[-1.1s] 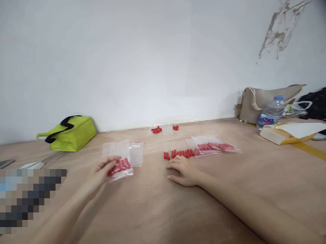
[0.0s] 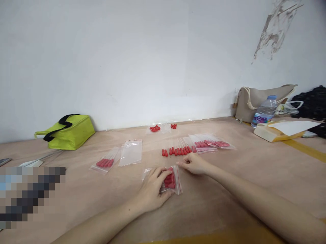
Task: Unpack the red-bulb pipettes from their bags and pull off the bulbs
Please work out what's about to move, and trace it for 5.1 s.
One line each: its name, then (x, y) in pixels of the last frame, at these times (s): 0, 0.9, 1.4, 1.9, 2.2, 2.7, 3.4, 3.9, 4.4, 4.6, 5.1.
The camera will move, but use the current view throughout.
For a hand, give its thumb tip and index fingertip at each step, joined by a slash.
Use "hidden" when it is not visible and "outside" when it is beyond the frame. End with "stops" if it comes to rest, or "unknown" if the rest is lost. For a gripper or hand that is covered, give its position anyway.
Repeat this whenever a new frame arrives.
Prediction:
clear zip bag: (163, 181) (165, 190) (164, 189) (163, 186) (164, 186) (163, 187) (163, 186) (166, 182) (165, 178) stops
left hand: (173, 193)/(175, 172) (176, 174)/(179, 176) (172, 172)/(176, 173) (169, 170)/(175, 170) (169, 170)/(176, 171) (173, 172)/(174, 175) (167, 167)/(174, 167) (163, 192)/(167, 174) (164, 184)/(168, 172) stops
right hand: (177, 164)/(189, 170) (176, 179)/(184, 181) (179, 173)/(188, 178) (181, 173)/(178, 174) (181, 173)/(179, 174) (182, 173)/(179, 177) (184, 177)/(186, 180) (180, 185)/(174, 177) (176, 185)/(176, 175) (177, 180)/(175, 178) (177, 178)/(173, 176)

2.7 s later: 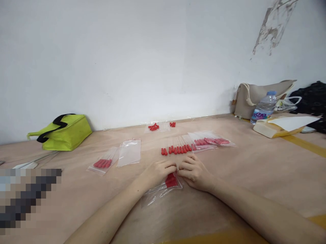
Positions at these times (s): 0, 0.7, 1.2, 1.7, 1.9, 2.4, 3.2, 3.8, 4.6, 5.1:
clear zip bag: (163, 187) (163, 185) (166, 181) (165, 177) (166, 178) (166, 178) (168, 177) (165, 178) stops
bunch of red-bulb pipettes: hidden hidden hidden hidden hidden (173, 174) (184, 167) (178, 138) (166, 148) (165, 148)
left hand: (173, 171)/(175, 174) (166, 166)/(174, 166) (163, 191)/(167, 173) (164, 184)/(168, 171) (165, 184)/(169, 171) (165, 184)/(168, 173) (164, 185)/(168, 172) (162, 189)/(167, 171) stops
right hand: (182, 171)/(179, 176) (185, 175)/(186, 179) (180, 184)/(174, 176) (177, 184)/(176, 174) (178, 178)/(176, 176) (178, 177)/(173, 175) (190, 163)/(188, 160) (184, 136)/(185, 134) (173, 151)/(171, 150) (176, 177)/(172, 172)

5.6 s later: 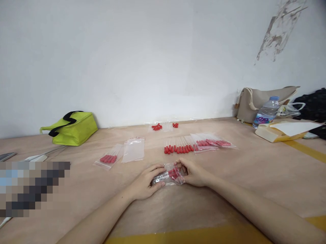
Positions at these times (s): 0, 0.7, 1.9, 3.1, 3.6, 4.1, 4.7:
clear zip bag: (166, 176) (169, 174) (163, 171) (136, 151) (132, 151) stops
clear zip bag: (110, 157) (110, 157) (110, 157) (110, 157) (102, 157) (95, 158) (176, 175)
bunch of red-bulb pipettes: (168, 175) (178, 171) (178, 144) (178, 146) hidden hidden hidden
right hand: (178, 181)/(175, 170) (183, 172)/(184, 166) (181, 148)/(175, 147) (189, 158)/(187, 159) (188, 158)/(186, 160) (188, 159)/(186, 160) (181, 170)/(180, 165)

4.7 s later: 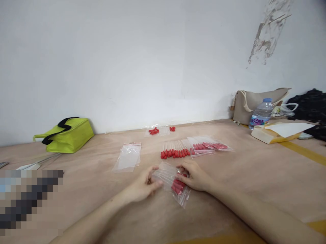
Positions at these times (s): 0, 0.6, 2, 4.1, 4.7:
clear zip bag: (126, 159) (126, 155) (120, 161) stops
clear zip bag: (171, 182) (168, 176) (166, 180) (166, 176) (164, 176)
left hand: (160, 176)/(158, 167) (139, 154)/(137, 149) (169, 172)/(176, 165) (163, 182)/(167, 168) (164, 182)/(167, 169)
right hand: (177, 176)/(177, 170) (177, 164)/(177, 164) (179, 174)/(181, 177) (176, 181)/(173, 173) (176, 176)/(176, 171)

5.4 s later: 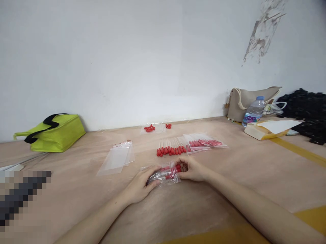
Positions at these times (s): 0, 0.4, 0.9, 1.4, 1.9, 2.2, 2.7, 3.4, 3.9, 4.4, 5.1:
clear zip bag: (161, 175) (162, 174) (163, 174) (163, 174) (163, 174) (163, 174) (163, 176) (163, 177) (165, 176) (161, 176) (154, 179)
bunch of red-bulb pipettes: (172, 170) (178, 163) (180, 166) (190, 147) (176, 145) (175, 147) hidden hidden hidden hidden hidden
bunch of red-bulb pipettes: hidden (166, 174) (166, 174) (166, 174) (166, 174) (166, 174) (166, 174) (165, 176) (171, 174) (191, 154) (181, 142)
left hand: (159, 181)/(163, 167) (159, 181)/(163, 168) (160, 180)/(164, 168) (159, 180)/(165, 167) (159, 181)/(165, 168) (160, 181)/(165, 168) (160, 182)/(164, 167) (160, 183)/(164, 168) (159, 187)/(164, 169) (156, 189)/(164, 178) (158, 171)/(162, 161)
right hand: (177, 176)/(175, 169) (180, 165)/(179, 159) (187, 179)/(179, 165) (197, 144)/(196, 143) (179, 146)/(173, 143) (179, 146)/(176, 141) (175, 170)/(174, 169) (173, 182)/(170, 173) (176, 179)/(174, 176) (196, 153)/(193, 151) (181, 144)/(178, 142)

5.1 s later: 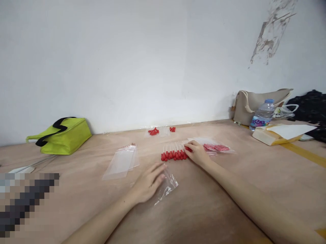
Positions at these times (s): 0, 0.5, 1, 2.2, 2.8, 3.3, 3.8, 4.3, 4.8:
clear zip bag: (159, 185) (153, 183) (122, 161) stops
clear zip bag of red-bulb pipettes: (203, 145) (203, 145) (203, 145) (202, 148) (202, 150) (192, 164) (161, 194) (165, 196) (164, 189)
bunch of red-bulb pipettes: (186, 147) (187, 145) (169, 151) hidden hidden hidden hidden hidden hidden
left hand: (163, 177)/(167, 167) (157, 174)/(154, 173) (118, 156)/(112, 152) (153, 146)/(155, 145) unknown
right hand: (186, 148)/(183, 146) (187, 145)/(184, 143) (166, 151)/(166, 151) (203, 156)/(199, 150) (206, 148)/(206, 150) (201, 146)/(204, 148) (173, 179)/(172, 176) (172, 182)/(175, 169) (174, 179)/(176, 168)

